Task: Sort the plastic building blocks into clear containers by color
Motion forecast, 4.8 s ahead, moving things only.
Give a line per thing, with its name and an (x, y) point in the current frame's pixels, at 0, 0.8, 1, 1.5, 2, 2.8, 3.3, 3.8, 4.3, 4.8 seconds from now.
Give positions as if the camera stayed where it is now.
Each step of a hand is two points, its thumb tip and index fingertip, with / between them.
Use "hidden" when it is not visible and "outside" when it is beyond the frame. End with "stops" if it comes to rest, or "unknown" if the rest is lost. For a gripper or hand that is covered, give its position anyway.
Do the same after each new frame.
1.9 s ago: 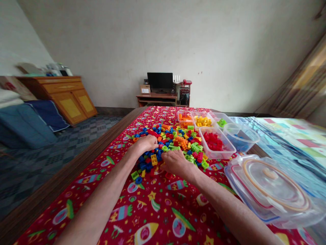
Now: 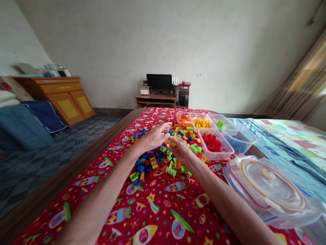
handful of yellow blocks: (172, 144) (201, 123) (201, 123) hidden hidden hidden hidden hidden hidden hidden
left hand: (170, 135)/(173, 124) (162, 126)/(168, 122) (160, 125)/(167, 122) (162, 134)/(168, 129) (166, 149)/(168, 149) (172, 139)/(170, 140) (180, 141)/(183, 131) (174, 150)/(174, 146) (171, 149)/(170, 146) (179, 139)/(179, 134)

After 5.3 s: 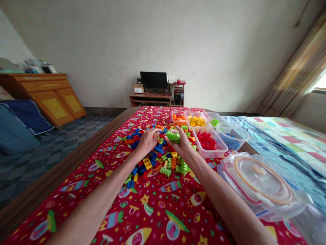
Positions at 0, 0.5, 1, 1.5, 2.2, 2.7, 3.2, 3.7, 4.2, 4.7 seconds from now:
handful of green blocks: (173, 137) (199, 105) (217, 120) hidden hidden hidden hidden hidden hidden hidden
left hand: (160, 132)/(163, 132) (162, 145)/(164, 143) (162, 144)/(164, 142) (162, 146)/(163, 143) (185, 178)/(189, 160) (160, 142)/(164, 139) (159, 137)/(161, 136) (168, 146)/(172, 143) (168, 150)/(168, 147) (160, 128)/(168, 130)
right hand: (174, 127)/(175, 130) (195, 100)/(199, 99) (218, 107)/(219, 110) (188, 123)/(186, 124) (196, 165)/(188, 156) (173, 141)/(170, 134) (170, 154)/(173, 151) (183, 142)/(179, 142) (179, 145)/(178, 145) (170, 134)/(167, 138)

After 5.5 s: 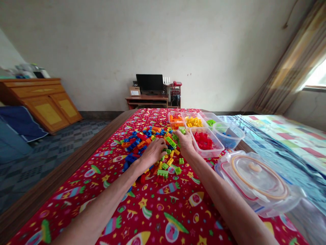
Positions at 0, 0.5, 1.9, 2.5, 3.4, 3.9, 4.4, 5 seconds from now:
handful of green blocks: (176, 137) (172, 137) (209, 114) (173, 131) (178, 130) (214, 111) (212, 118) hidden
left hand: (166, 152)/(167, 151) (164, 139)/(160, 141) (158, 143)/(162, 140) (163, 137)/(167, 137) (157, 140)/(161, 141) (159, 143)/(162, 141) stops
right hand: (175, 131)/(177, 132) (167, 139)/(169, 134) (203, 112)/(204, 114) (173, 136)/(166, 133) (172, 136)/(171, 134) (208, 112)/(208, 113) unknown

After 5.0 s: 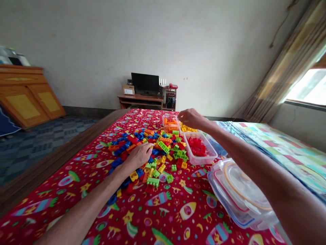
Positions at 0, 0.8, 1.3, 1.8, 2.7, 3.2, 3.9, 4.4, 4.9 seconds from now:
handful of green blocks: hidden (175, 134) (185, 127) (183, 128) (174, 147) (176, 140) (174, 141) (172, 141) (167, 146)
left hand: (151, 149)/(155, 146) (150, 147)/(156, 145) (176, 159)/(185, 157) (166, 152)/(167, 151) (169, 167)/(169, 163) (167, 159)/(168, 157) (174, 166)/(175, 160) (161, 136)/(159, 134) (163, 138)/(167, 132)
right hand: (181, 119)/(178, 122) (175, 132)/(170, 130) (180, 124)/(177, 122) (177, 125)/(174, 123) (172, 142)/(172, 137) (171, 150)/(171, 149) (173, 128)/(172, 134) (173, 132)/(171, 135) (169, 132)/(164, 137)

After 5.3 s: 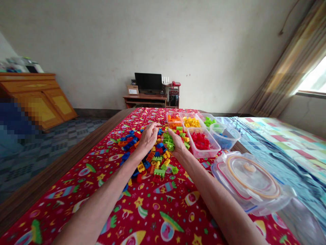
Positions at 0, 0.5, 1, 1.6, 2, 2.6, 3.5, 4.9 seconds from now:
handful of green blocks: (169, 141) (174, 116) (206, 119) (207, 121) hidden hidden hidden hidden
left hand: (157, 128)/(161, 125) (156, 141)/(159, 138) (157, 142)/(159, 139) (157, 142)/(157, 139) (158, 142)/(157, 140) (158, 143)/(157, 142) (164, 138)/(164, 136) (157, 126)/(157, 124)
right hand: (168, 129)/(165, 132) (165, 108)/(169, 115) (198, 116)/(200, 118) (200, 109)/(200, 109) (184, 114)/(184, 117) (169, 141)/(166, 137) (170, 131)/(169, 126) (166, 133)/(169, 131)

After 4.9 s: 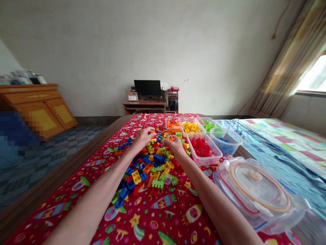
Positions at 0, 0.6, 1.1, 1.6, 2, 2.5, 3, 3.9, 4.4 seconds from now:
handful of orange blocks: (171, 139) (160, 142) (166, 142) (164, 141) (159, 146) (161, 144) (164, 137) (170, 125) hidden
left hand: (155, 133)/(155, 131) (158, 136)/(157, 140) (138, 152)/(134, 155) (140, 146)/(139, 149) (149, 142)/(150, 144) (145, 139)/(147, 141) (139, 136)/(141, 138) (135, 147)/(139, 147) (149, 156)/(155, 152)
right hand: (164, 141)/(167, 138) (152, 146)/(156, 142) (159, 139)/(161, 138) (160, 138)/(162, 138) (157, 141)/(160, 139) (154, 147)/(157, 144) unknown

